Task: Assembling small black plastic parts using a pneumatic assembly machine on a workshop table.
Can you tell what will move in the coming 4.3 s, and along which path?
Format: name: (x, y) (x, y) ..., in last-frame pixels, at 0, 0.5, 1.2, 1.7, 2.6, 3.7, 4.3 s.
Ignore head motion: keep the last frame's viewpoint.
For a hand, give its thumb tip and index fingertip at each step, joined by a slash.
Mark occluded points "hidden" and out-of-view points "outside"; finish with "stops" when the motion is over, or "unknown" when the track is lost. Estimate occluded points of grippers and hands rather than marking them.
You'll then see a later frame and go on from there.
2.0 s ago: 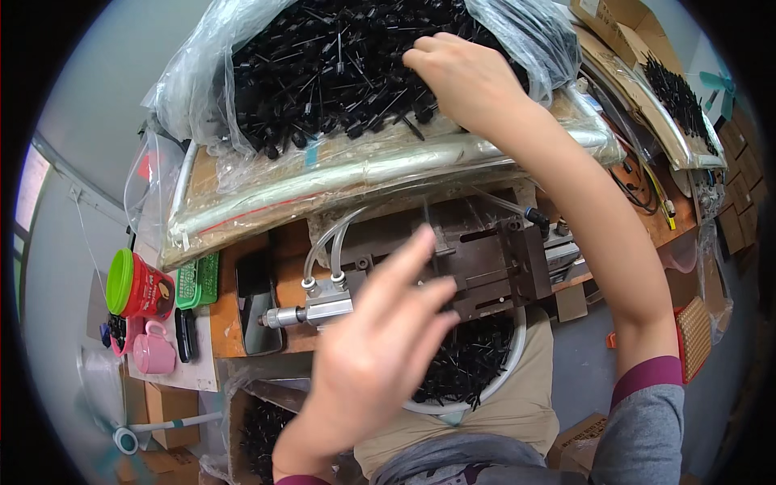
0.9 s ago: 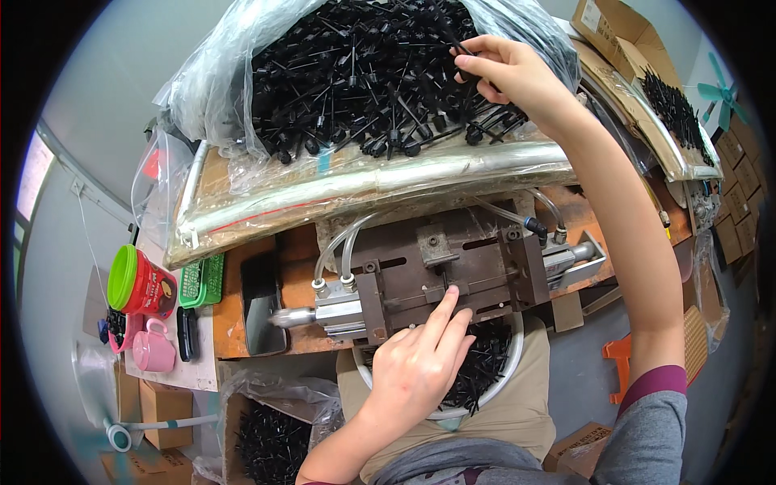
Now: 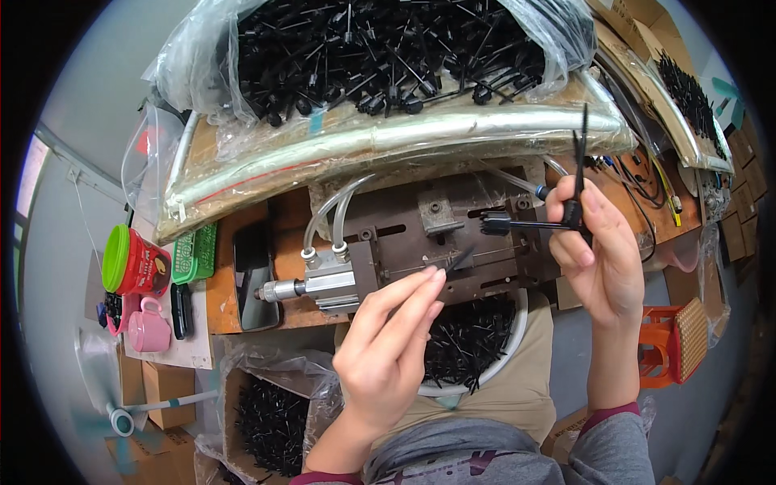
bunch of black plastic stems: (574, 200) (586, 236) (543, 282) (539, 280) (521, 302) hidden hidden
black plastic stem part: (515, 224) (528, 266) (495, 349) (449, 254) hidden hidden hidden
black plastic stem part: hidden hidden hidden hidden hidden (448, 247) (446, 282)
left hand: (416, 302)/(430, 266) (457, 336)/(453, 317) (479, 385)/(482, 338) (461, 322)/(460, 301) (463, 322)/(459, 301) (458, 321)/(456, 300) (461, 315)/(434, 244)
right hand: (595, 191)/(557, 184) (603, 230)/(572, 228) (549, 289)/(528, 287) (536, 291)/(520, 274) (521, 319)/(511, 304) (467, 87)/(458, 82) (495, 36)/(490, 35)

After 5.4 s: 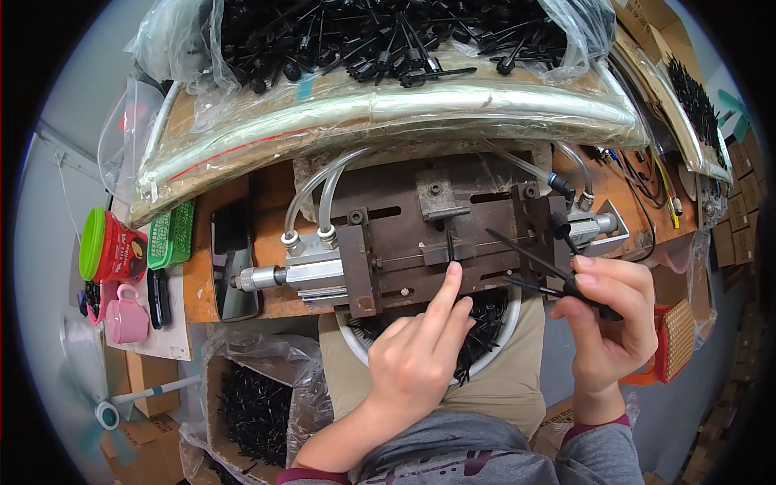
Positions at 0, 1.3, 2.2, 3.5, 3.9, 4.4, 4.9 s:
bunch of black plastic stems: (567, 279) (552, 296) (581, 297) hidden hidden hidden hidden
black plastic stem part: hidden hidden hidden (425, 219) (450, 243) (450, 237) hidden
bunch of black plastic stems: hidden hidden hidden hidden (397, 73) outside (525, 94)
left hand: (464, 326)/(461, 305) (462, 317)/(459, 295) (460, 318)/(460, 296) (436, 326)/(440, 291) (457, 322)/(458, 302) (456, 315)/(457, 295) (434, 264)/(411, 209)
right hand: (553, 303)/(579, 278) (540, 323)/(559, 321) (550, 327)/(579, 272) (485, 75)/(481, 59) (428, 63)/(403, 49) (432, 12)/(443, 9) (509, 84)/(492, 91)

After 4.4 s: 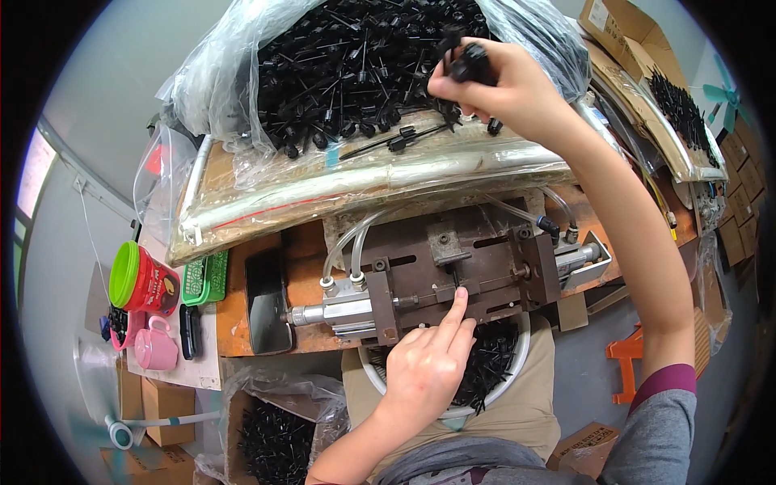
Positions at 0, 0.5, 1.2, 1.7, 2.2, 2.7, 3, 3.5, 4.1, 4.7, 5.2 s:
bunch of black plastic stems: (466, 67) (502, 160) (502, 79) (543, 72) (525, 304) (524, 304) (529, 308) (514, 317) (528, 314) (540, 302) (520, 338)
black plastic stem part: hidden (424, 173) (411, 150) (452, 289) (457, 280) hidden hidden hidden hidden hidden hidden
black plastic stem part: hidden hidden hidden hidden hidden (461, 311) (456, 282) (460, 305) hidden hidden hidden
black plastic stem part: hidden hidden hidden hidden hidden hidden hidden (495, 337) (457, 284) hidden hidden
left hand: (466, 344)/(466, 326) (442, 298)/(422, 257) (419, 193)/(395, 148) (465, 363)/(469, 336) (460, 348)/(466, 326) (468, 367)/(468, 338) (466, 350)/(468, 326) (491, 376)/(495, 343) (469, 347)/(467, 328) (473, 356)/(472, 333) (494, 358)/(487, 328)
right hand: (430, 92)/(439, 85) (489, 155)/(478, 160) (484, 74)/(476, 75) (508, 77)/(507, 78) (519, 306)/(520, 281) (514, 310)/(509, 289) (519, 314)/(520, 294) (514, 336)/(513, 315) (525, 318)/(527, 304) (537, 303)/(524, 275) (513, 337)/(506, 311)

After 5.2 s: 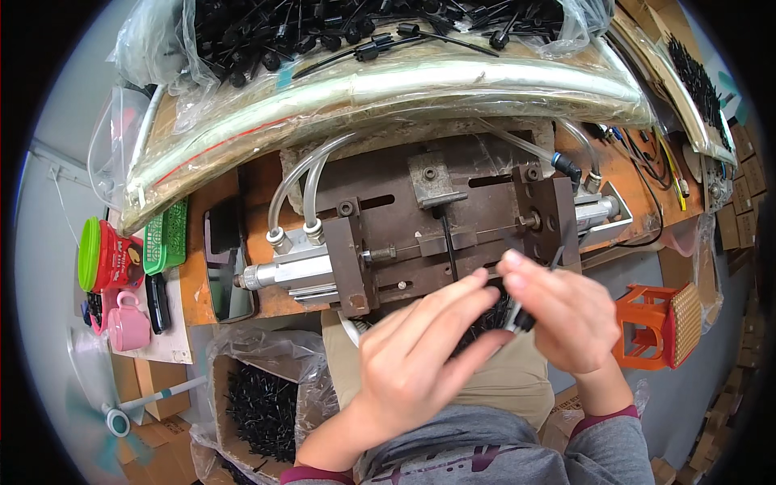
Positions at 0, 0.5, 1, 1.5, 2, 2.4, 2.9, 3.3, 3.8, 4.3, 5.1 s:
bunch of black plastic stems: (527, 309) (551, 244) hidden hidden hidden hidden hidden hidden hidden hidden hidden
black plastic stem part: hidden hidden (552, 272) (443, 226) (447, 250) hidden hidden hidden hidden hidden hidden
black plastic stem part: hidden hidden hidden hidden outside (372, 137) (440, 262) (445, 235) (450, 219) hidden hidden
black plastic stem part: hidden hidden hidden hidden hidden hidden hidden hidden (448, 31) (515, 143) (443, 223)
left hand: (492, 330)/(487, 295) (458, 321)/(462, 297) (469, 303)/(464, 267) (417, 35)/(421, 27) (389, 3)/outside (390, 205)/(376, 132) (458, 337)/(452, 303) (465, 319)/(461, 298) (465, 303)/(460, 282) (448, 227)/(428, 177) (343, 32)/(338, 14)
right hand: (518, 306)/(512, 275) (529, 282)/(538, 233) (514, 318)/(539, 267) (468, 313)/(467, 296) (504, 175)/(506, 154) (498, 24)/(485, 17) (422, 41)/(393, 27) (478, 40)/(437, 21) (470, 30)/(462, 25) (536, 187)/(537, 168) (460, 309)/(458, 291)

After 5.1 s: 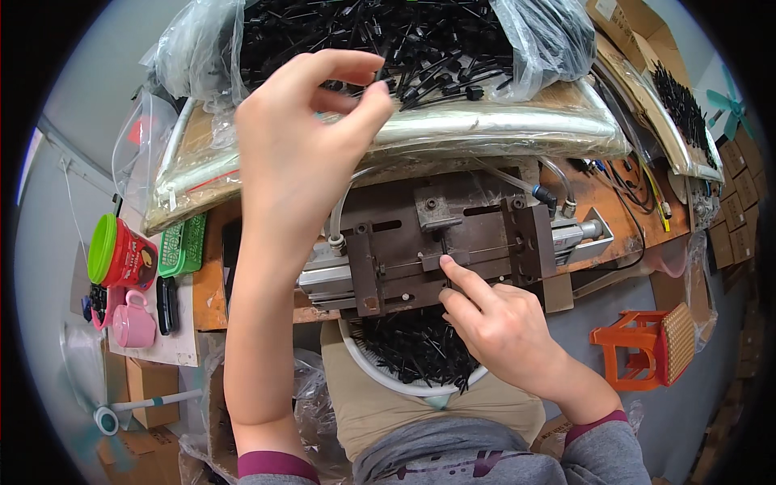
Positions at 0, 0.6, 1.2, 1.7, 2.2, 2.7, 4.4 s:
black plastic stem part: (380, 73) (439, 247) (446, 243) (447, 253) hidden hidden hidden
bunch of black plastic stems: hidden (429, 85) (453, 74) (505, 83) (537, 193) (567, 261) (543, 325)
black plastic stem part: hidden hidden hidden hidden (467, 298) (448, 247) hidden
left hand: (376, 86)/(372, 69) (451, 332)/(450, 308) (457, 315)/(454, 297) (461, 269)/(429, 202) (465, 355)/(461, 322) (460, 319)/(455, 299) (462, 329)/(464, 297)
right hand: (456, 319)/(454, 302) (465, 74)/(437, 56) (456, 84)/(442, 67) (515, 58)/(489, 61) (547, 174)/(526, 173) (548, 268)/(558, 259) (532, 304)/(533, 317)

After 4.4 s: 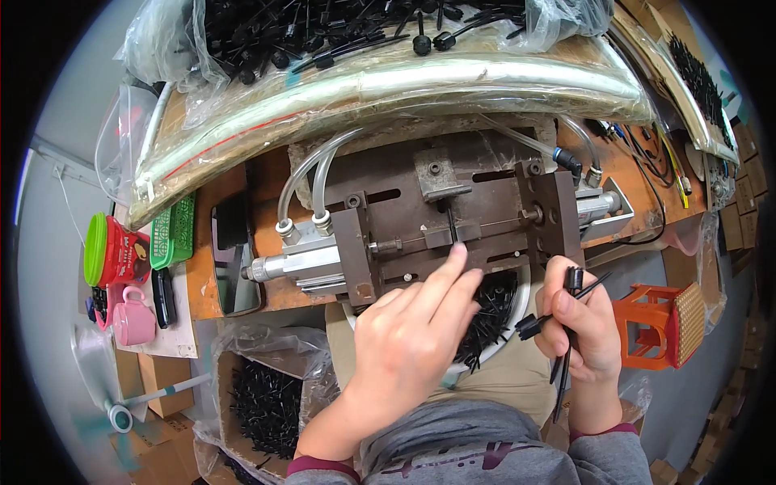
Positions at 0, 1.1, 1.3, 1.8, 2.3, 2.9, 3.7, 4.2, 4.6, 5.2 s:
bunch of black plastic stems: (564, 315) (572, 297) (532, 310) (594, 307) (579, 298) hidden hidden hidden hidden hidden
black plastic stem part: (453, 228) (456, 255) hidden hidden hidden hidden hidden hidden hidden hidden
black plastic stem part: hidden hidden hidden (460, 259) (451, 225) hidden hidden hidden hidden hidden
black plastic stem part: (422, 39) (422, 39) (422, 39) (422, 39) (422, 39) (421, 35) (442, 220) (453, 218) hidden hidden
black plastic stem part: (452, 38) (452, 38) (452, 38) (452, 38) (452, 38) (452, 38) (452, 38) (471, 175) (453, 225) (445, 257)
black plastic stem part: hidden hidden hidden hidden hidden hidden (337, 50) (337, 50) (337, 50) (286, 59)
left hand: (471, 314)/(473, 278) (520, 338)/(516, 310) (514, 350)/(514, 324) (458, 332)/(469, 295) (454, 307)/(459, 276) (424, 45)/(418, 22) (460, 313)/(456, 281) (466, 306)/(460, 281) (322, 65)/(308, 44) (280, 70)/(272, 61)
right hand: (553, 291)/(553, 304) (554, 284)/(527, 255) (534, 310)/(488, 285) (576, 289)/(545, 266) (581, 341)/(571, 244) (474, 311)/(475, 297) (436, 40)/(458, 17) (473, 233)/(479, 181) (477, 312)/(478, 297) (442, 182)/(458, 153)

